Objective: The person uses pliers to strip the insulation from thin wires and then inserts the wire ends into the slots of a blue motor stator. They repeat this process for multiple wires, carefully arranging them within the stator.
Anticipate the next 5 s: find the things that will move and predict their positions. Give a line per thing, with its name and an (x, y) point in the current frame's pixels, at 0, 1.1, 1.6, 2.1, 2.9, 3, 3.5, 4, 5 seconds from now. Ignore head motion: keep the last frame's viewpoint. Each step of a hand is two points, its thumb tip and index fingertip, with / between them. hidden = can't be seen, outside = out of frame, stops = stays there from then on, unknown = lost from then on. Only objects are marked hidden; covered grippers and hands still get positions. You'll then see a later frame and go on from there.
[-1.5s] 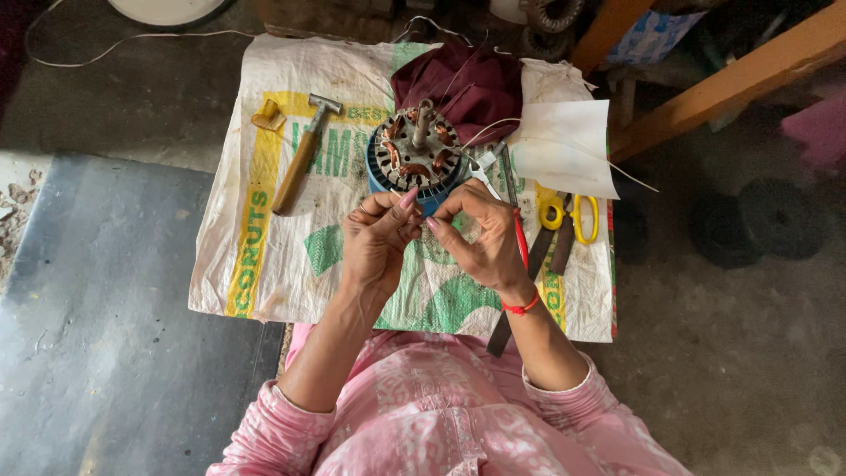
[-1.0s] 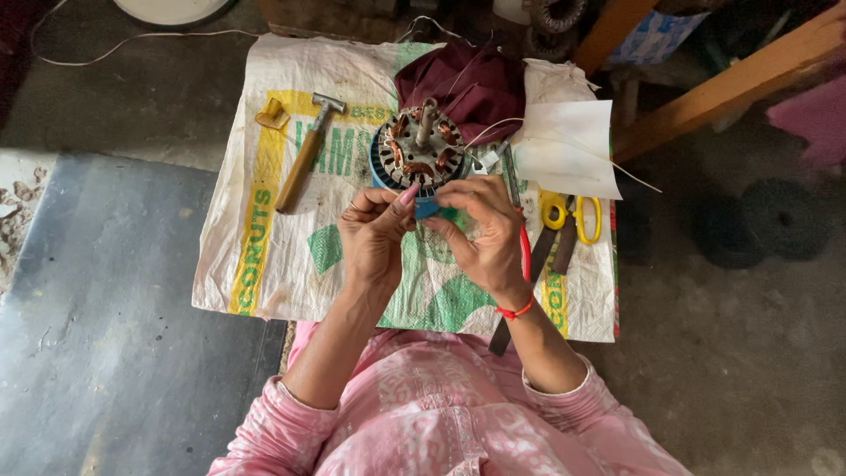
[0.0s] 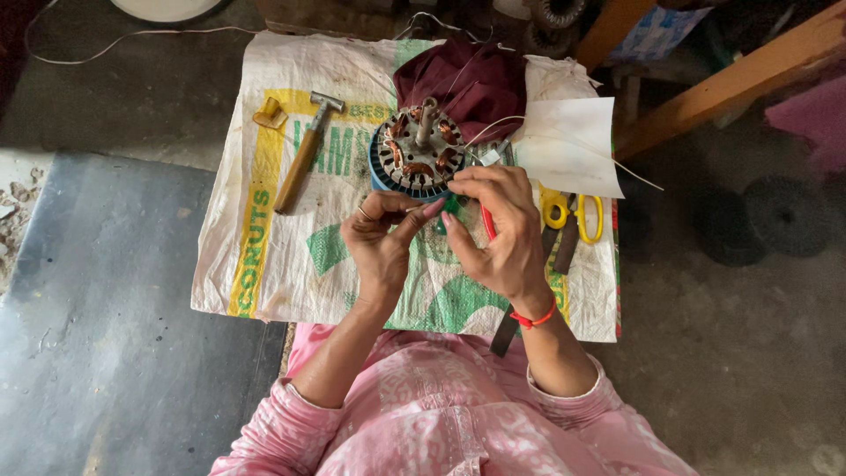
thin lead wire with white sleeve: (444, 198) (454, 204) (458, 189) (461, 188) (462, 178) (461, 176) (454, 167) (448, 167) (447, 167)
left hand: (429, 209)/(417, 211) (439, 192)/(438, 190) (436, 178)/(435, 170) (360, 198)/(351, 200) stops
right hand: (444, 217)/(452, 188) (473, 213)/(486, 217) (477, 194)/(490, 200) (499, 188)/(491, 159) (455, 177)/(457, 172) (453, 175)/(453, 169) (447, 164)/(449, 156) stops

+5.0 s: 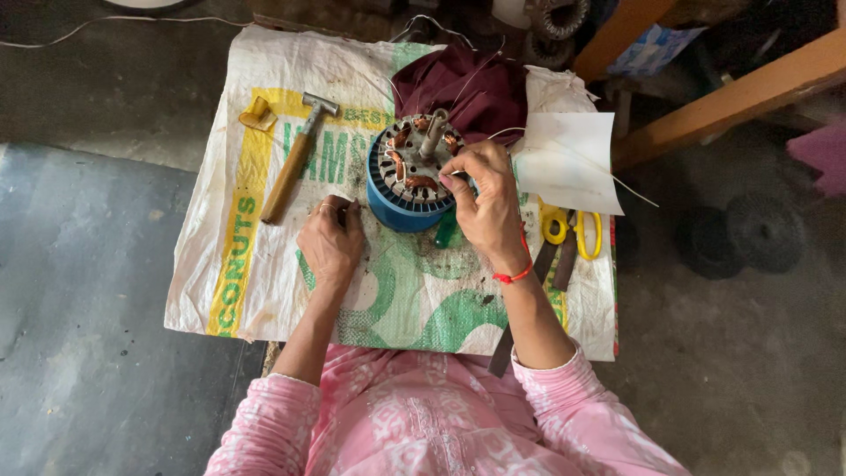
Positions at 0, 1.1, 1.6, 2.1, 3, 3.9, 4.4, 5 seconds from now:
left hand: (354, 204)/(346, 208) (355, 202)/(348, 205) (346, 197)/(340, 201) (394, 213)/(362, 179) (393, 193)/(373, 132) (389, 242)/(378, 225) (397, 252)/(381, 252) (356, 227)/(358, 230)
right hand: (445, 176)/(449, 170) (443, 180)/(453, 153) (543, 190)/(519, 200) (535, 184)/(513, 196) (488, 200)/(489, 194) (486, 199)/(489, 195) (489, 198)/(492, 195) (414, 222)/(419, 201)

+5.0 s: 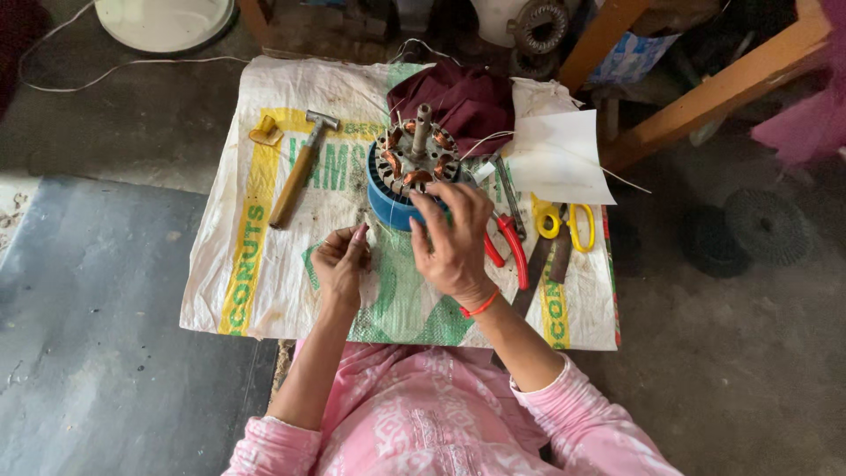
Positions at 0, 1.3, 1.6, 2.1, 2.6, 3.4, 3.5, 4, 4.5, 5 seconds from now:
thin stator lead wire: (393, 209) (406, 196) (403, 202) (409, 206) stops
left hand: (362, 229)/(364, 232) (372, 206)/(377, 201) (374, 208)/(377, 202) (377, 205)/(379, 198) (383, 207)/(385, 199) (383, 209)/(384, 201) (383, 209)/(384, 201) (383, 208)/(384, 202) (384, 209)/(385, 203) (391, 212)/(389, 205)
right hand: (412, 214)/(415, 193) (397, 217)/(404, 208) (398, 222)/(401, 207) (395, 220)/(413, 210) (408, 212)/(414, 210) (406, 220)/(414, 219) stops

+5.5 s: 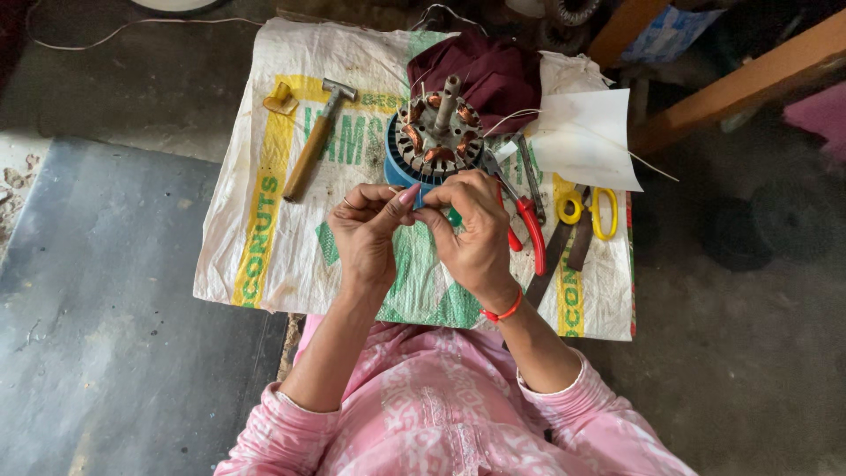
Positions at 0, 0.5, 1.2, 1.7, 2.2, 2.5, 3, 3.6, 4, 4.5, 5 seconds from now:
thin stator lead wire: (420, 194) (418, 190) (413, 197) (416, 195) (421, 215) (422, 214) (429, 212) (426, 214) (423, 207) stops
left hand: (406, 196)/(398, 193) (395, 194)/(395, 197) (396, 197)/(393, 201) (400, 198)/(393, 203) (417, 235)/(418, 225) (421, 233)/(424, 225) (425, 184)/(423, 179) (417, 183)/(419, 182) (417, 166)/(420, 176) (419, 162)/(417, 170) (418, 163)/(419, 167)
right hand: (416, 208)/(429, 202) (411, 222)/(425, 193) (404, 211)/(412, 205) (409, 211)/(417, 196) (419, 238)/(428, 222) (427, 239)/(435, 227) (438, 229)/(449, 232) (430, 236)/(441, 236) (426, 240)/(435, 240) stops

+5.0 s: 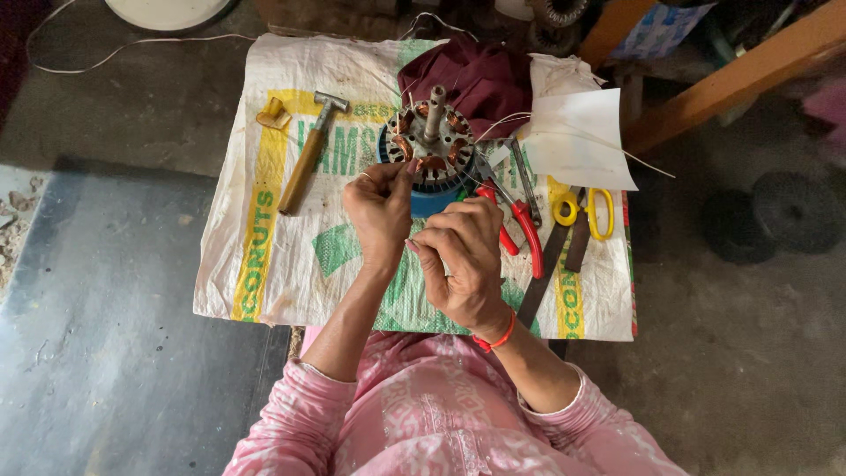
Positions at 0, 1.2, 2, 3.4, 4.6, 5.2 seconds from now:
left hand: (408, 166)/(409, 169) (392, 238)/(373, 219) (400, 221)/(373, 203) (387, 219)/(376, 208) (404, 217)/(382, 204) (399, 221)/(381, 225)
right hand: (411, 241)/(419, 239) (470, 219)/(493, 212) (463, 214)/(482, 207) (476, 255)/(482, 265) (456, 232)/(462, 235) (455, 232)/(462, 237)

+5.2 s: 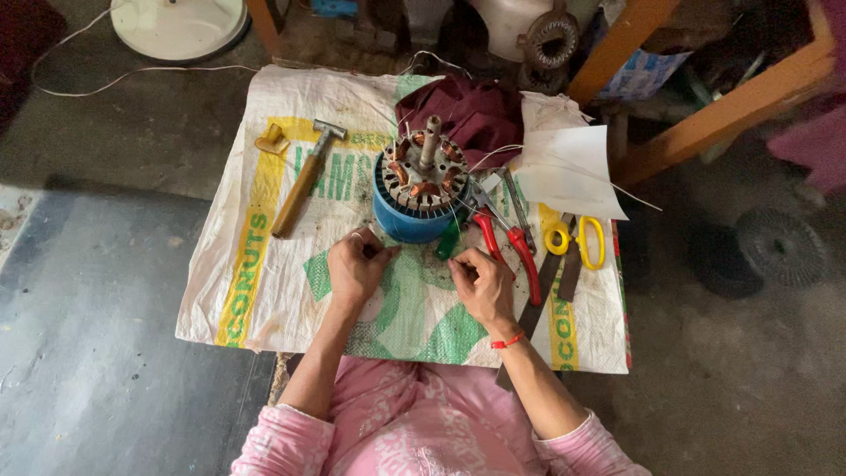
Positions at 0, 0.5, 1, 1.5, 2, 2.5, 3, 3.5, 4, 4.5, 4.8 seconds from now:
short white insulation sleeve: hidden (418, 268) (435, 261) (440, 278) (422, 243) stops
left hand: (396, 249)/(377, 253) (418, 270)/(411, 256) (427, 254)/(424, 252) (423, 256)/(425, 264) (405, 233)/(408, 226) (400, 231)/(395, 212) stops
right hand: (451, 262)/(458, 267) (437, 289)/(439, 265) (455, 274)/(454, 272) (465, 284)/(465, 283) (465, 252)/(452, 246) (428, 244)/(431, 241) stops

